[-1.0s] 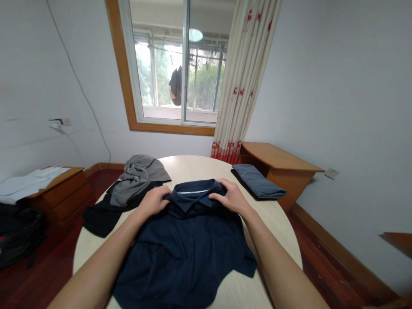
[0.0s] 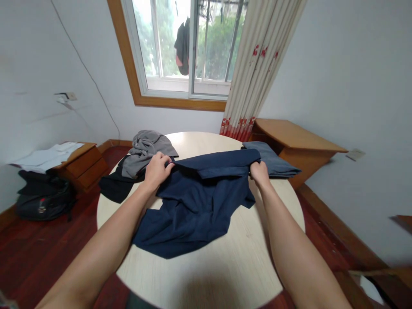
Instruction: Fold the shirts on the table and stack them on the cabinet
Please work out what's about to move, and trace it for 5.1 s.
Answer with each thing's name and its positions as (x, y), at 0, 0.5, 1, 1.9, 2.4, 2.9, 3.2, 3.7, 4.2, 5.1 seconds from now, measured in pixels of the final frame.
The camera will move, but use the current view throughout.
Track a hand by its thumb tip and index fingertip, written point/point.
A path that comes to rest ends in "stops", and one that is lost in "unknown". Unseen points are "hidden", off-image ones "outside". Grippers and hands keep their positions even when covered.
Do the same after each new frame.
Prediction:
navy short-sleeved button-up shirt: (196, 199) (204, 173) (208, 169) (209, 181) (210, 182) (208, 182) (207, 182) (205, 184) (204, 180) (207, 186)
left hand: (174, 164)/(172, 165) (169, 100)/(168, 104) (204, 189)/(205, 180) (160, 187)/(159, 191) (175, 179)/(174, 176) (172, 182)/(173, 179) (167, 179)/(171, 176) (155, 182)/(161, 178) (204, 199)/(204, 186) (155, 201)/(165, 196)

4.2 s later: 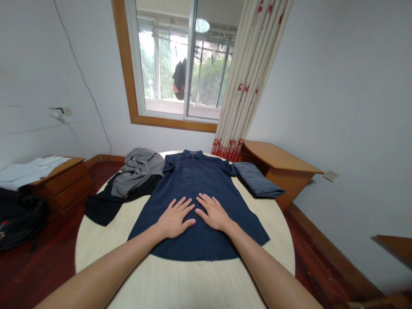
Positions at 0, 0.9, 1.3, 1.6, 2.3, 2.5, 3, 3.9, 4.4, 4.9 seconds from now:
navy short-sleeved button-up shirt: (196, 199) (198, 206) (198, 231) (196, 222) (195, 220) (196, 221) (194, 215) (194, 215) (191, 216) (191, 218)
left hand: (195, 221)/(196, 206) (144, 223)/(155, 218) (157, 218)/(155, 217) (177, 185)/(169, 175) (152, 160)/(151, 161) (143, 163)/(139, 156) (189, 179)/(186, 171) (187, 170)/(181, 165) (169, 164)/(163, 160) unknown
right hand: (197, 210)/(196, 198) (252, 224)/(245, 219) (247, 212)/(245, 214) (237, 180)/(237, 180) (245, 170)/(243, 169) (247, 179)/(250, 179) (205, 179)/(210, 173) (207, 170)/(212, 167) (196, 181)/(200, 179) (200, 188)/(201, 183)

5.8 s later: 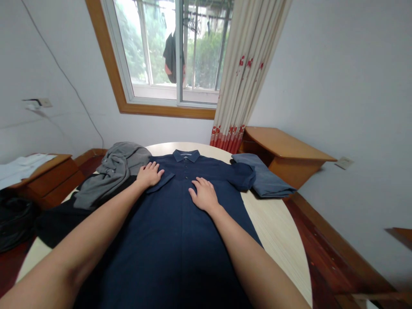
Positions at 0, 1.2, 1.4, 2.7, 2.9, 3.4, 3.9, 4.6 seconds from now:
navy short-sleeved button-up shirt: (182, 225) (181, 221) (181, 221) (181, 221) (181, 221) (181, 221) (185, 217) (184, 217)
left hand: (163, 170)/(159, 165) (147, 168)/(146, 165) (146, 169)/(146, 165) (160, 169)/(159, 166) (160, 166)/(156, 161) (164, 166)/(157, 160) (185, 182)/(182, 174) (184, 183)/(182, 176)

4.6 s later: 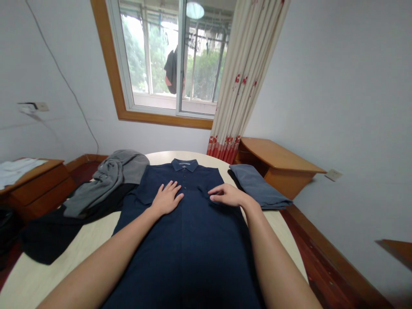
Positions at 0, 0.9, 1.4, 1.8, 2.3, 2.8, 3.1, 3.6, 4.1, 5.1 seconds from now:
navy short-sleeved button-up shirt: (183, 230) (184, 227) (185, 229) (186, 227) (186, 227) (186, 227) (186, 227) (186, 227) (191, 232) (205, 232)
left hand: (183, 194)/(181, 186) (199, 213)/(201, 200) (199, 212)/(201, 200) (188, 217)/(188, 205) (160, 207)/(157, 194) (169, 187)/(166, 179) (170, 183)/(167, 175) (157, 203)/(160, 197) (133, 249)/(132, 230) (184, 277)/(200, 248)
right hand: (211, 195)/(207, 192) (208, 176)/(214, 170) (210, 176)/(218, 171) (214, 188)/(217, 182) (201, 200)/(208, 191) unknown

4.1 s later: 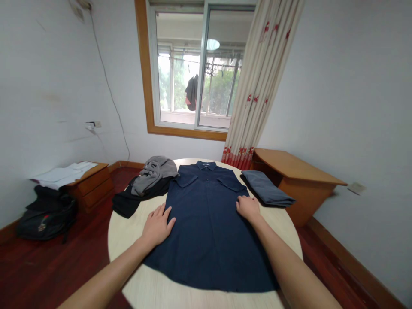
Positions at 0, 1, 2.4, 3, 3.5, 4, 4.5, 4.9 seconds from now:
navy short-sleeved button-up shirt: (209, 223) (221, 224) (219, 226) (219, 217) (218, 215) (217, 210) (217, 211) (219, 217)
left hand: (174, 218)/(171, 208) (209, 232)/(219, 219) (201, 234)/(197, 239) (192, 173)/(186, 174) (203, 171)/(199, 172) (204, 172)/(199, 168) (199, 169)/(197, 167) (201, 198)/(203, 189)
right hand: (236, 201)/(237, 201) (217, 205)/(215, 203) (206, 211)/(203, 209) (203, 224)/(197, 221) (209, 230)/(200, 231) (209, 230)/(201, 234) (204, 224)/(202, 228) (214, 199)/(217, 209)

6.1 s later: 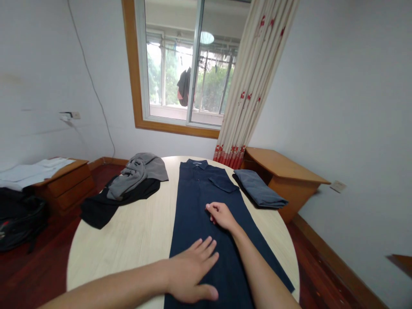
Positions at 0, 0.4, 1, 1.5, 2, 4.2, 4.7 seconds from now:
navy short-sleeved button-up shirt: (212, 225) (212, 225) (213, 232) (202, 234) (205, 222) hidden (203, 228)
left hand: (217, 294)/(221, 255) (204, 239)/(206, 241) (205, 244)/(205, 247) (209, 249)/(217, 240) (218, 264)/(226, 262) (222, 262)/(228, 252) (198, 240)/(202, 223)
right hand: (205, 206)/(207, 214) (233, 218)/(236, 216) (262, 248)/(268, 247) (233, 262)/(232, 255) (227, 184)/(227, 183) unknown

